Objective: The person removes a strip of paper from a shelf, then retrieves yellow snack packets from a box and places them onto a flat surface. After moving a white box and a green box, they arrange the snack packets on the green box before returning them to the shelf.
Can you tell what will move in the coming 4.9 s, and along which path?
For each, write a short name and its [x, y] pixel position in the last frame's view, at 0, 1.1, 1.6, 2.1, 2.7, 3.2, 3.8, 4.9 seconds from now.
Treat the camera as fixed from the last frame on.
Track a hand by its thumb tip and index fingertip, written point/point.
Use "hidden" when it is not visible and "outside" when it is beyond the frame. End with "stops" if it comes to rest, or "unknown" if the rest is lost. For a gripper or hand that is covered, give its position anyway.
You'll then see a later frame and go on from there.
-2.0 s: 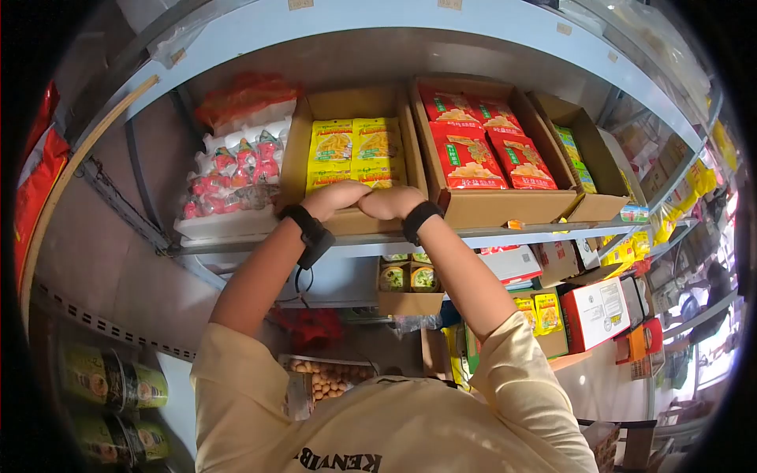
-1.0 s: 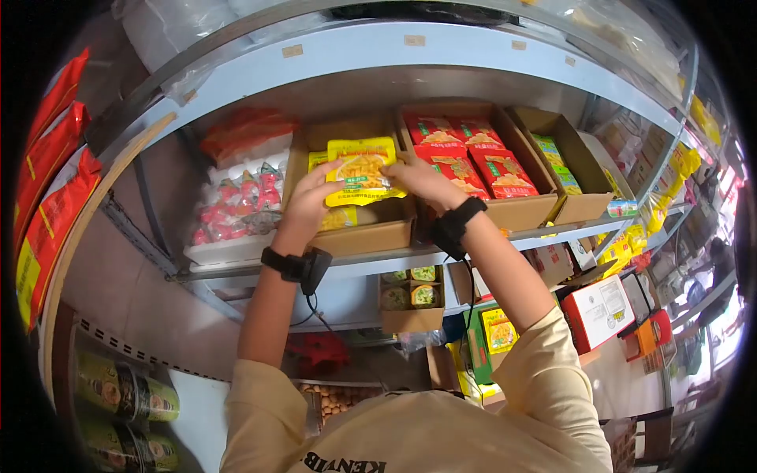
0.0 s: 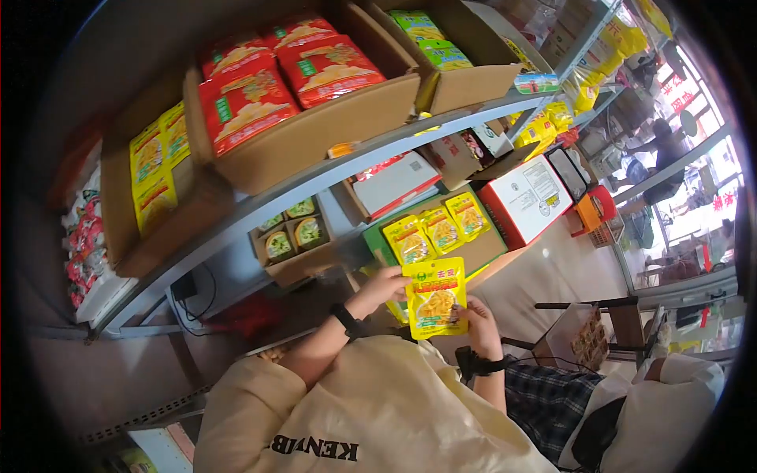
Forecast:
yellow snack packet: [435, 297] [438, 234] [438, 227] stops
left hand: [410, 278]/[416, 277] [418, 226]/[414, 221] [445, 240]/[445, 223] [439, 242]/[445, 223] [441, 237]/[446, 223] [365, 249]/[370, 233] [88, 233]/[84, 213] [156, 217]/[154, 214]
right hand: [460, 309]/[455, 302] [462, 242]/[459, 237] [461, 244]/[459, 240] [462, 243]/[460, 241] [468, 238]/[474, 232] [416, 239]/[411, 235] [105, 198]/[102, 193] [155, 217]/[160, 214]

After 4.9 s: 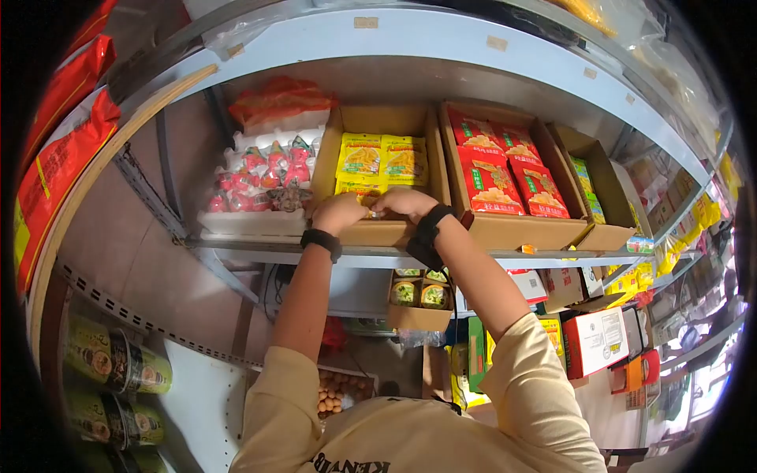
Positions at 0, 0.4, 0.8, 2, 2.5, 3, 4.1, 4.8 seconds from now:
yellow snack packet: [358, 194] [364, 195] [375, 178] [534, 371] [547, 367] [550, 353] [554, 340] [552, 337]
left hand: [365, 209]/[354, 205] [358, 204]/[348, 194] [358, 190]/[346, 184] [530, 350]/[529, 346] [539, 349]/[536, 351] [543, 340]/[542, 339] [554, 344]/[563, 331] [544, 348]/[548, 328]
right hand: [372, 210]/[371, 210] [371, 210]/[370, 214] [389, 164]/[376, 156] [546, 393]/[543, 393] [558, 385]/[555, 387] [562, 368]/[558, 367] [562, 352]/[563, 349] [564, 356]/[569, 348]

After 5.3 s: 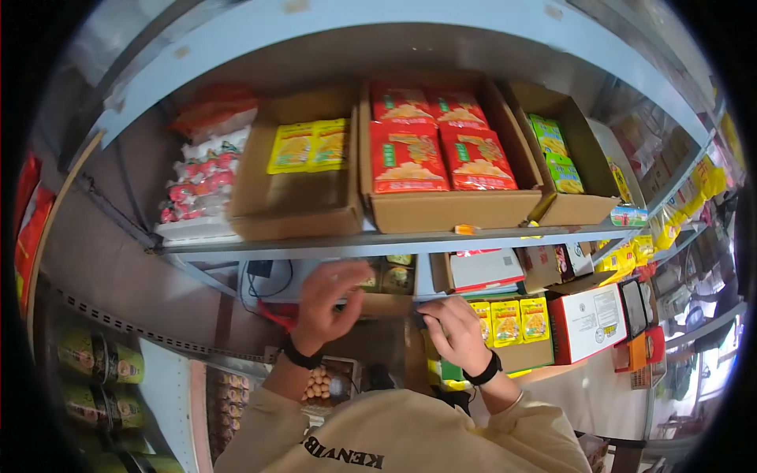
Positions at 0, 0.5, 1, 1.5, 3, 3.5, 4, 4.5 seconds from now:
yellow snack packet: [330, 144] [330, 144] [321, 144] [328, 136] [515, 362] [533, 327] stops
left hand: [357, 290]/[365, 273] [243, 108]/[267, 98] [300, 110]/[304, 122] [312, 131]/[312, 129] [508, 367]/[524, 347] [534, 319]/[535, 314] [529, 320]/[525, 317] [527, 319]/[527, 319]
right hand: [431, 317]/[428, 311] [271, 112]/[265, 114] [331, 124]/[322, 127] [334, 123]/[327, 120] [531, 386]/[531, 380] [551, 343]/[551, 337] [548, 337]/[549, 331] [549, 338]/[551, 327]

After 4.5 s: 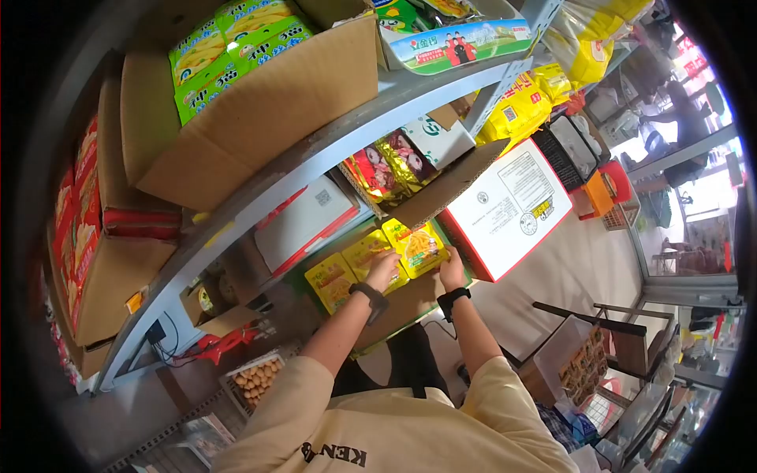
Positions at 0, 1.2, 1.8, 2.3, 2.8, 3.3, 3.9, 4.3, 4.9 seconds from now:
yellow snack packet: [69, 263] [69, 263] [73, 267] [73, 262] [45, 280] hidden [339, 404] [355, 353] [375, 267]

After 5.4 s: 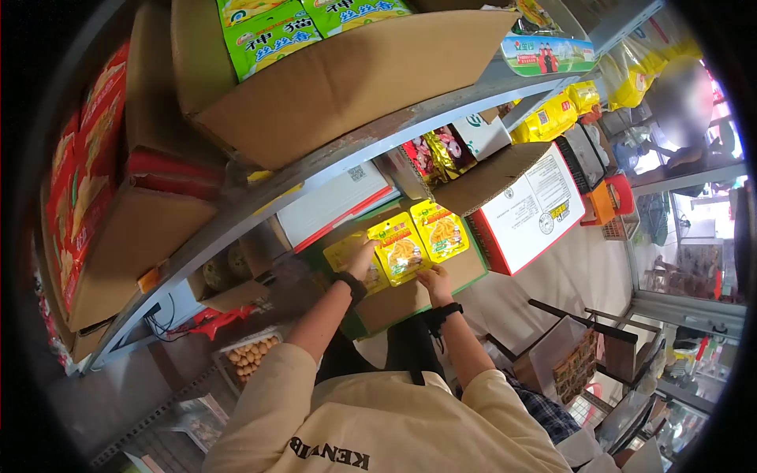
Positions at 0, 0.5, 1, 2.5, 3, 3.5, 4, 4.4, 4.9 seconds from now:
yellow snack packet: [400, 247] [390, 260] stops
yellow snack packet: [345, 254] [355, 266] [351, 266] [148, 396] [63, 311] [63, 268] [76, 275] stops
left hand: [377, 241]/[381, 238] [338, 282]/[336, 281] [347, 277]/[349, 274] [142, 423]/[144, 414] [58, 361]/[57, 349] [57, 312]/[52, 303] [71, 319]/[78, 319] [74, 320]/[79, 315] [55, 361]/[47, 350]
right hand: [425, 269]/[426, 264] [377, 292]/[376, 278] [361, 297]/[366, 275] [150, 433]/[142, 414] [60, 360]/[60, 342] [58, 312]/[60, 295] [76, 323]/[83, 308] [78, 323]/[83, 312] [85, 396]/[79, 392]

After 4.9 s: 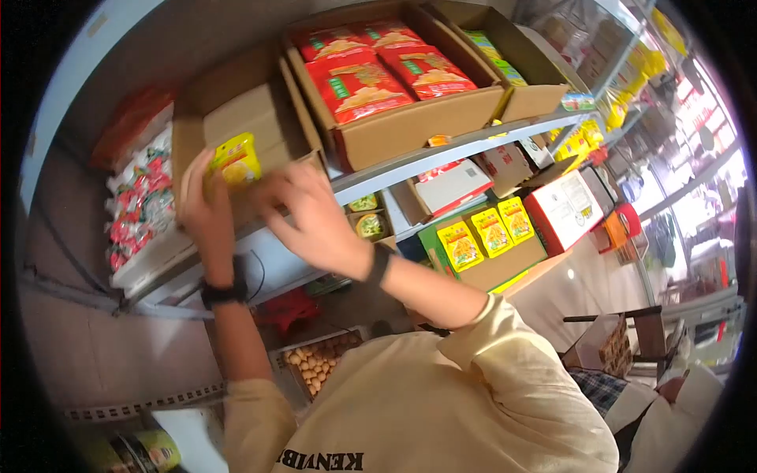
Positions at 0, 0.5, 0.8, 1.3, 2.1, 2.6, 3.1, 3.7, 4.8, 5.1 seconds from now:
yellow snack packet: [460, 245] [460, 245] [460, 245] [458, 246] [425, 254] [245, 103] [257, 124] [272, 140] [268, 139] [265, 144]
left hand: [212, 173]/[212, 153] [435, 252]/[440, 246] [441, 264]/[444, 267] [448, 258]/[440, 260] [404, 278]/[398, 277] [245, 156]/[241, 141] [254, 172]/[251, 177] [254, 173]/[253, 168] [257, 180]/[246, 168] [257, 177]/[247, 169]
right hand: [273, 211]/[273, 199] [486, 275]/[483, 270] [484, 279]/[483, 276] [465, 272]/[466, 251] [449, 268]/[447, 265] [272, 119]/[263, 106] [267, 144]/[257, 116] [259, 174]/[268, 172] [254, 175]/[265, 170] [269, 177]/[275, 171]

